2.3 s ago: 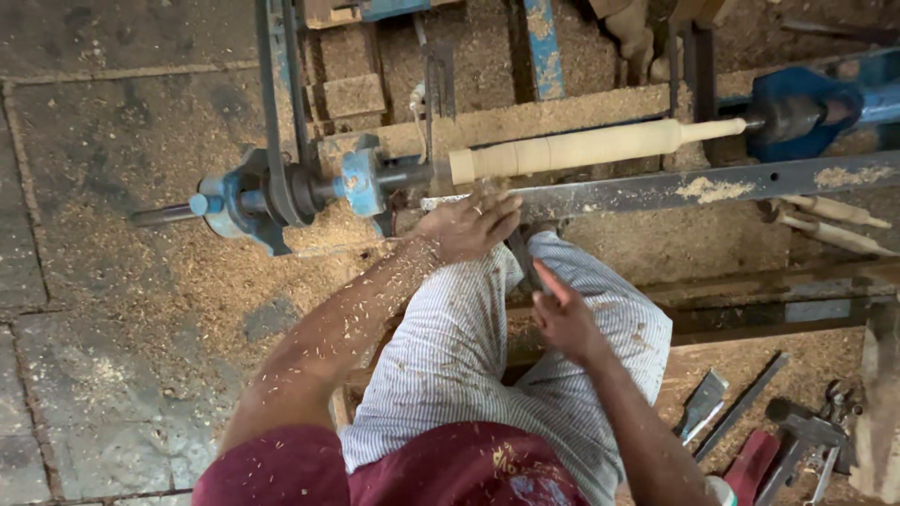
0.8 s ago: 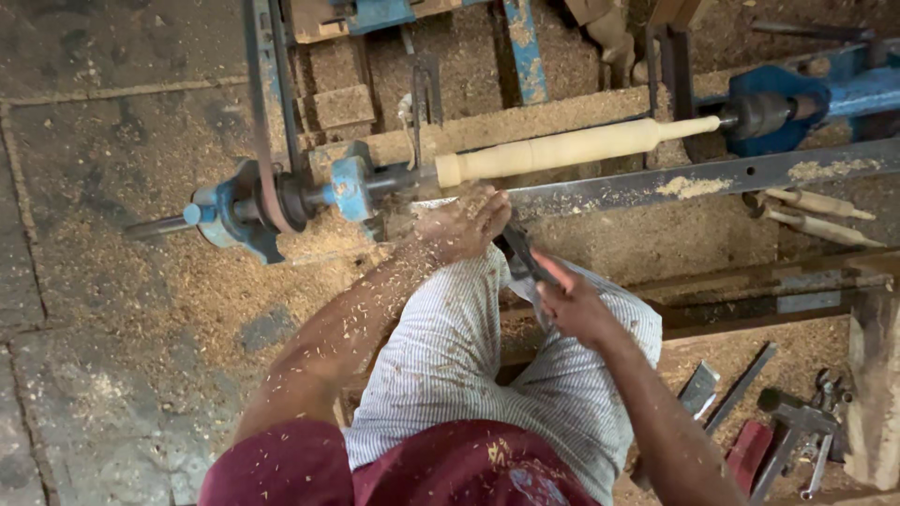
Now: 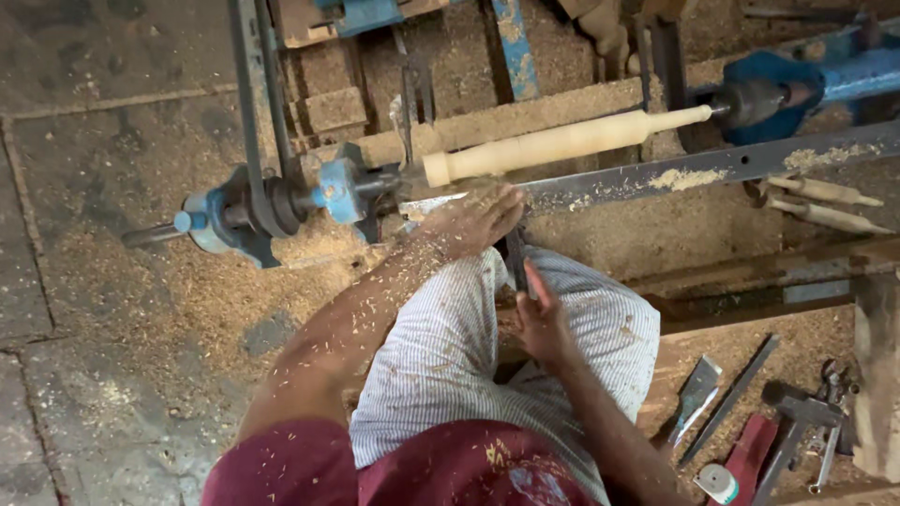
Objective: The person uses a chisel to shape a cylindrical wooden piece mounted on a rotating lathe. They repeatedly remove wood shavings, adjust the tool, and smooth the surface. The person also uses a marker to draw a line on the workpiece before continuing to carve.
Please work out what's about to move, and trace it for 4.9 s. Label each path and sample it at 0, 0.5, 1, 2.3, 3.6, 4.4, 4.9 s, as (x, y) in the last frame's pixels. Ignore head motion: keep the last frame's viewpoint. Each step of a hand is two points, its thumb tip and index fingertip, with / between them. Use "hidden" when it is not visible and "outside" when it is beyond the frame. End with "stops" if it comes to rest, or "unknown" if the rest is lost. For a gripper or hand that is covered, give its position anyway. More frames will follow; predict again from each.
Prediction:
dark metal turning chisel: (517, 264) (529, 253) (511, 264) (510, 267) (495, 256) (510, 255) (530, 250)
right hand: (521, 292)/(529, 264) (549, 281)/(538, 249) (510, 296)/(520, 266) (509, 299)/(516, 270) (492, 283)/(506, 258) (514, 289)/(520, 259) (545, 277)/(539, 251)

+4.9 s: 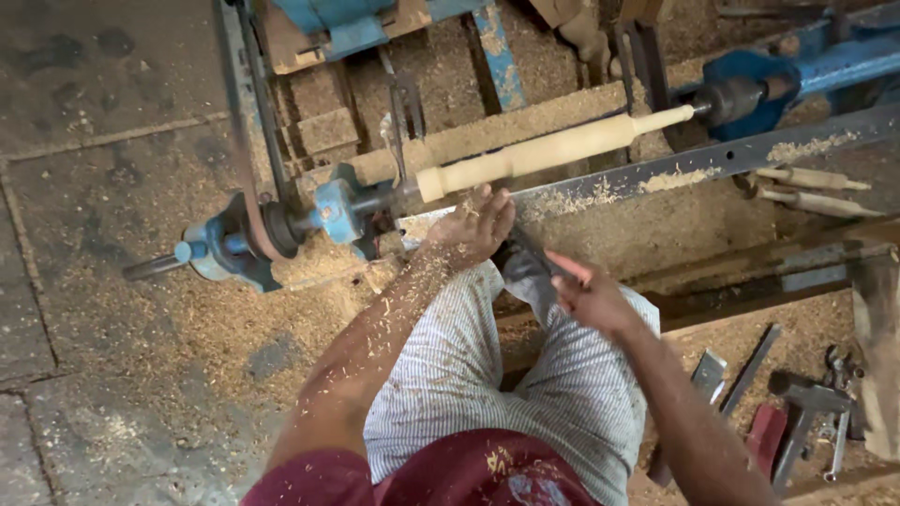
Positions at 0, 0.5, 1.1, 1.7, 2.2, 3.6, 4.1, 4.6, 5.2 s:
dark metal turning chisel: (536, 256) (523, 266) (499, 269) (514, 269) (543, 250) (528, 252) (502, 268) (507, 264) (524, 261)
left hand: (498, 223)/(505, 202) (498, 231)/(509, 202) (488, 227)/(506, 204) (493, 239)/(512, 214) (500, 231)/(512, 207) (487, 226)/(497, 202) (485, 228)/(499, 210) (482, 232)/(497, 210) (488, 218)/(485, 205)
right hand: (554, 282)/(546, 256) (529, 296)/(531, 268) (500, 295)/(504, 266) (516, 298)/(520, 268) (567, 275)/(557, 248) (547, 281)/(538, 254) (510, 296)/(511, 270) (512, 297)/(514, 268) (548, 282)/(537, 259)

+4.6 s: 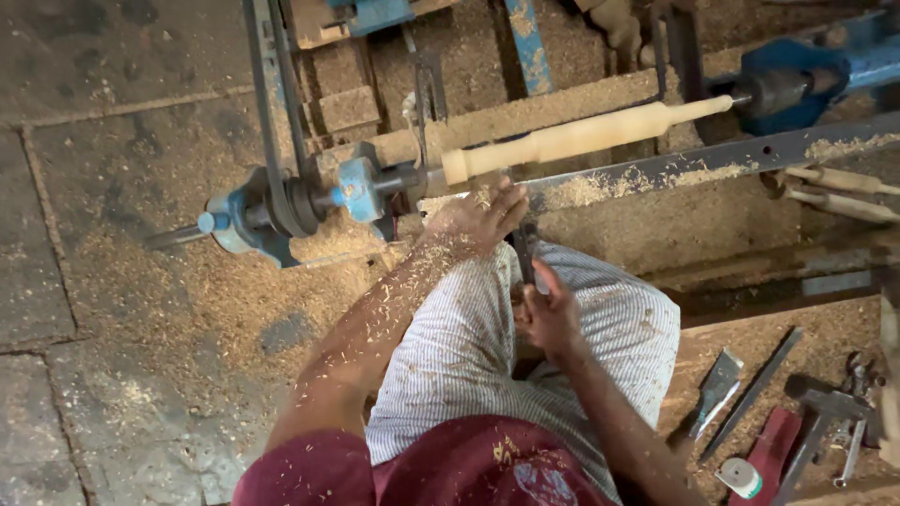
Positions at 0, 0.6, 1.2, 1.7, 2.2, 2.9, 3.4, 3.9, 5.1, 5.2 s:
dark metal turning chisel: (523, 259) (542, 257) (517, 255) (497, 258) (514, 260) (478, 263) (492, 254) (507, 254) (516, 255) (514, 259)
left hand: (499, 225)/(517, 203) (509, 210)/(507, 197) (503, 216)/(516, 196) (504, 205)/(503, 178) (496, 224)/(517, 201) (469, 224)/(490, 204) (498, 222)/(515, 195) (504, 230)/(522, 199) (502, 221)/(519, 191) (513, 214)/(521, 182)
right hand: (527, 291)/(530, 263) (564, 280)/(554, 255) (524, 289)/(527, 263) (490, 282)/(498, 257) (517, 291)/(525, 259) (482, 291)/(488, 266) (482, 279)/(494, 252) (502, 285)/(513, 254) (517, 287)/(525, 261) (511, 285)/(520, 258)

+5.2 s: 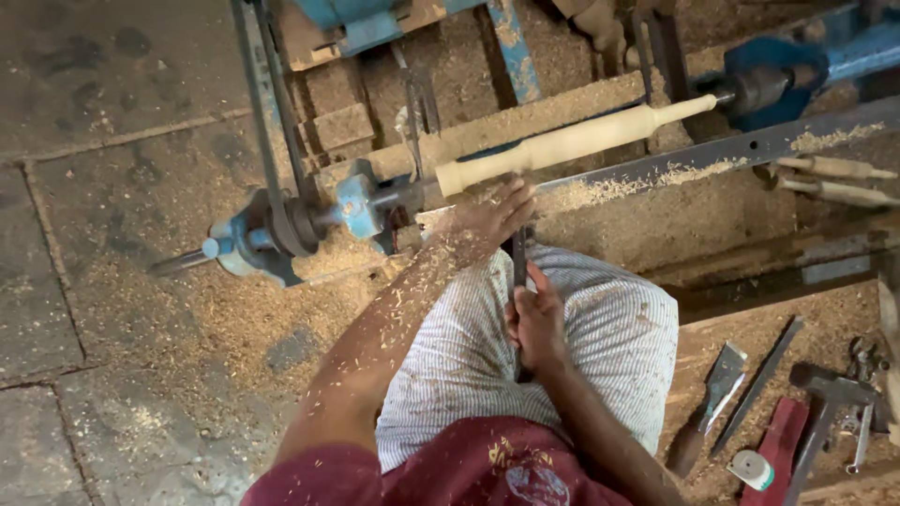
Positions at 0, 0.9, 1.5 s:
dark metal turning chisel: (519, 263) (533, 255) (536, 251)
left hand: (516, 218)/(521, 185) (509, 218)/(515, 204) (492, 229)/(504, 206)
right hand: (517, 289)/(525, 262) (549, 284)/(543, 254) (554, 280)/(547, 250)

